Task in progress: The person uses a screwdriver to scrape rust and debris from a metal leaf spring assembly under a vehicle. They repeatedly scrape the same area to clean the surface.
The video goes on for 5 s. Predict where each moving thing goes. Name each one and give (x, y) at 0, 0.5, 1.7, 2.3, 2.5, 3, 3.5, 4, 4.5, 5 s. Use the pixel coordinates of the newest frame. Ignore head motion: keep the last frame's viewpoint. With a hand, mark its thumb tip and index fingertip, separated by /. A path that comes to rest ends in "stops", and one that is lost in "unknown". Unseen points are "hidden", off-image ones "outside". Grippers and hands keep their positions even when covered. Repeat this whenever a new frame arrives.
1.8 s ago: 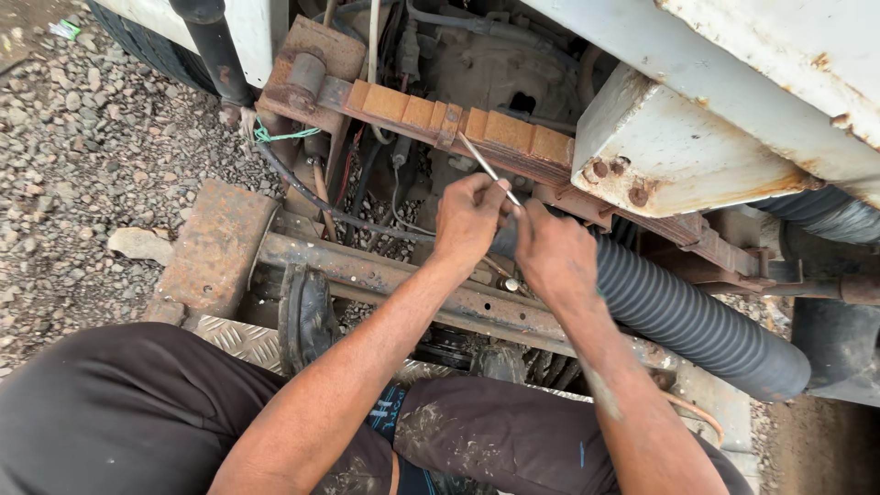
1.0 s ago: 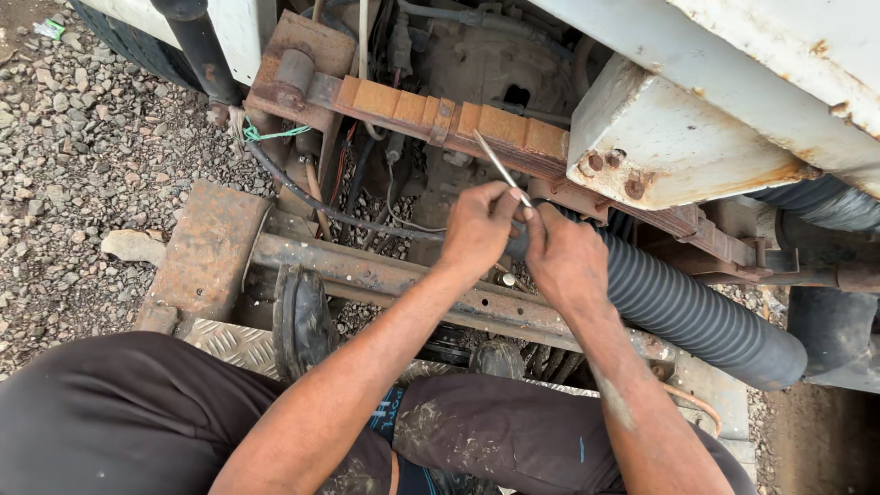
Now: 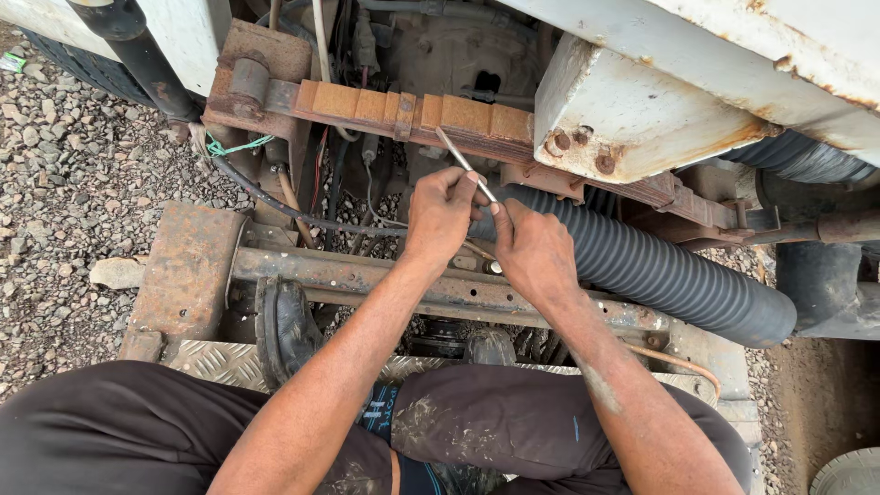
green-handled flathead screwdriver: (502, 210) (507, 206) (501, 219) (491, 232) (495, 226) (492, 217) (495, 216) (497, 213) (493, 212) (485, 234)
left hand: (474, 177)/(484, 186) (483, 182)/(492, 193) (479, 174)/(483, 200) (471, 187)/(472, 204) (477, 183)/(476, 206) (475, 180)/(481, 198) (474, 178)/(482, 197) (478, 177)/(485, 195) (473, 173)/(481, 190) (468, 167)/(477, 190)
right hand: (494, 206)/(508, 231) (500, 203)/(511, 223) (493, 206)/(496, 244) (483, 217)/(485, 253) (488, 213)/(490, 252) (488, 211)/(492, 243) (488, 210)/(495, 235) (489, 211)/(496, 228) (487, 208)/(495, 231) (482, 208)/(479, 238)

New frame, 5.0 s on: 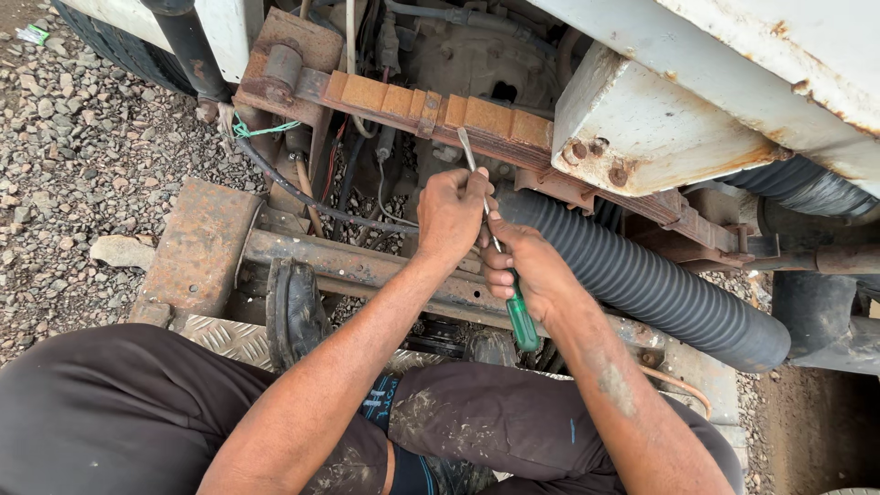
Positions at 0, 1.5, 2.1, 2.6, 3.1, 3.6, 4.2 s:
green-handled flathead screwdriver: (495, 239) (500, 230) (506, 217) (504, 218) stops

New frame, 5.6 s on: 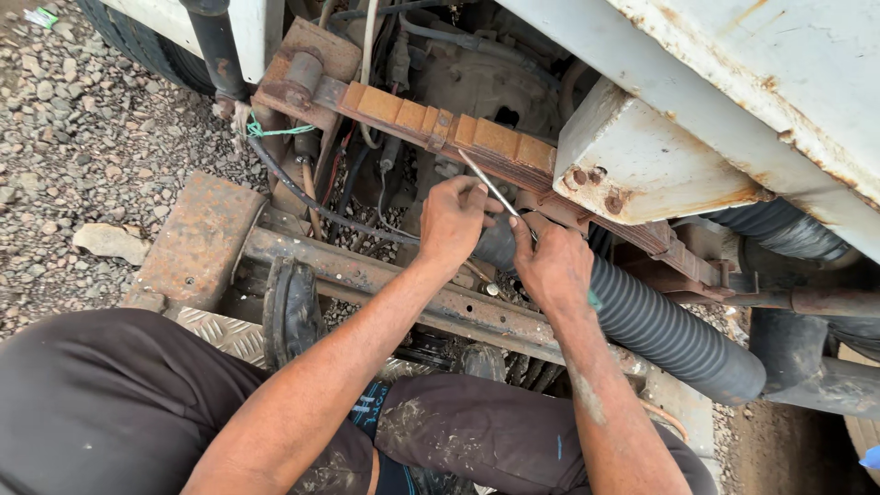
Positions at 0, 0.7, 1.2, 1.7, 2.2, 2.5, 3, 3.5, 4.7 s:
green-handled flathead screwdriver: (529, 230) (515, 238) (499, 230) (492, 239) (494, 249) (492, 234) (493, 249) (459, 250) (466, 249)
left hand: (482, 187)/(488, 186) (498, 196)/(502, 206) (482, 190)/(488, 203) (479, 188)/(488, 211) (485, 195)/(488, 213) (478, 189)/(487, 212) (486, 195)/(491, 214) (471, 197)/(470, 198) (472, 173)/(484, 187)
right hand: (513, 221)/(524, 232) (510, 233)/(508, 251) (491, 223)/(490, 238) (489, 237)/(476, 256) (491, 243)/(482, 269) (492, 238)/(490, 253) (490, 246)/(478, 268) (450, 254)/(440, 261) (475, 233)/(460, 241)

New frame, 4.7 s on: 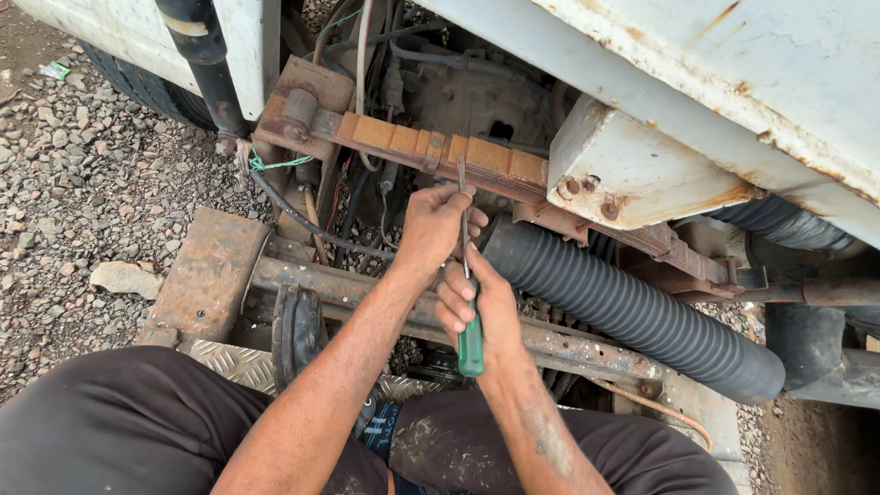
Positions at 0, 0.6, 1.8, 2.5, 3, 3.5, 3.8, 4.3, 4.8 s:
green-handled flathead screwdriver: (466, 265) (454, 246) (459, 270) (509, 276) (505, 262) (500, 247) (487, 278) (492, 290) (491, 287)
left hand: (466, 189)/(480, 202) (462, 178)/(473, 194) (467, 206)/(471, 221) (507, 212)/(526, 182) unknown
right hand: (473, 249)/(458, 258) (460, 220)/(448, 235) (470, 252)/(455, 268) (497, 223)/(502, 229) unknown

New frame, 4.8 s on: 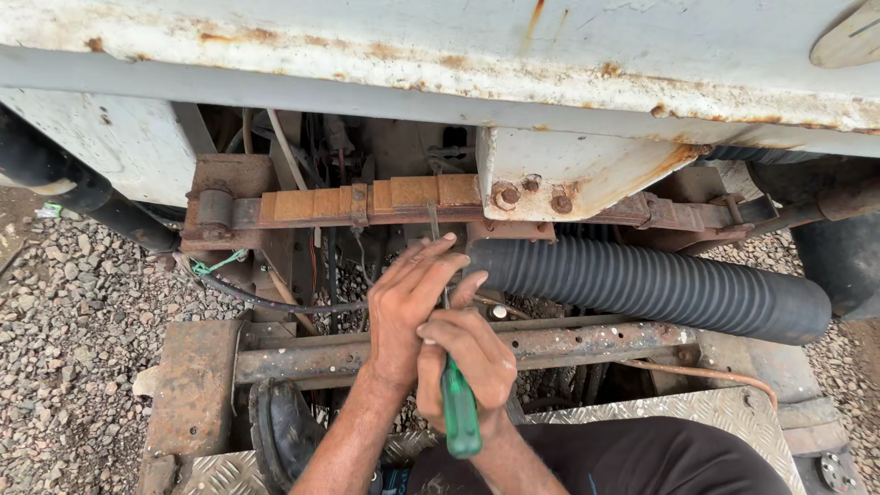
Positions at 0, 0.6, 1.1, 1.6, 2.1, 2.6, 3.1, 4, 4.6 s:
green-handled flathead screwdriver: (450, 327) (433, 332) (441, 320) (442, 317) (427, 307) (407, 297) (403, 294) (416, 314) (439, 327)
left hand: (480, 282)/(463, 258) (462, 273)/(457, 262) (464, 256)/(463, 239) (465, 256)/(464, 238) (456, 250)/(453, 234) (437, 246)/(438, 226) (435, 244)/(437, 228) (444, 252)/(452, 245) (461, 266)/(459, 255)
right hand: (436, 334)/(431, 327) (421, 341)/(414, 324) (427, 318)/(421, 309) (426, 318)/(419, 309) (409, 319)/(404, 310) (382, 321)/(383, 307) (376, 314)/(383, 304) (391, 327)/(391, 320) (420, 339)/(414, 332)

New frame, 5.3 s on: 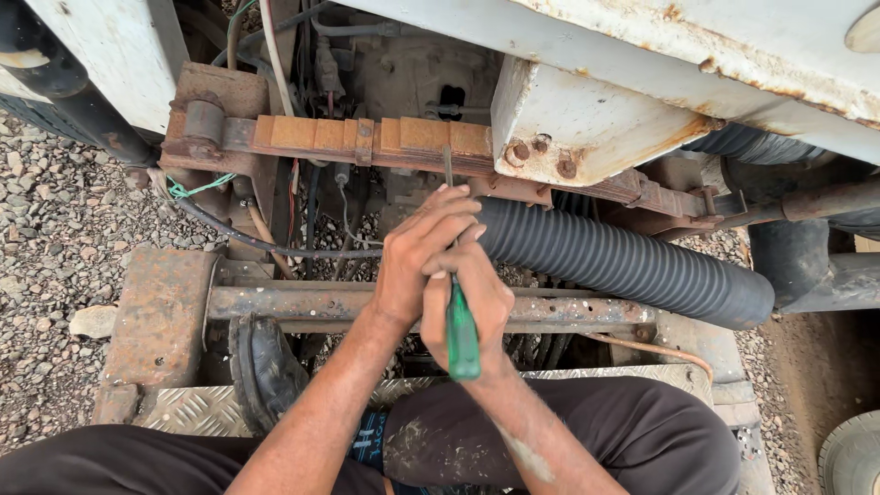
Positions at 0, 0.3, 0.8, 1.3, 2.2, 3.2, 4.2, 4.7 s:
green-handled flathead screwdriver: (455, 264) (456, 248) (457, 268) (457, 245) (439, 227) (432, 254) (450, 271) (442, 279)
left hand: (477, 230)/(479, 212) (482, 226)/(473, 214) (492, 229)/(477, 222) (479, 218)/(472, 208) (462, 206)/(458, 194) (445, 208)/(436, 207) (481, 227)/(463, 226) (464, 222)/(451, 225)
right hand: (444, 260)/(437, 256) (446, 252)/(440, 250) (444, 266)/(439, 265) (444, 251)/(436, 248) (430, 249)/(421, 247) (423, 266)/(412, 263) (435, 281)/(428, 274) (431, 279)/(424, 276)

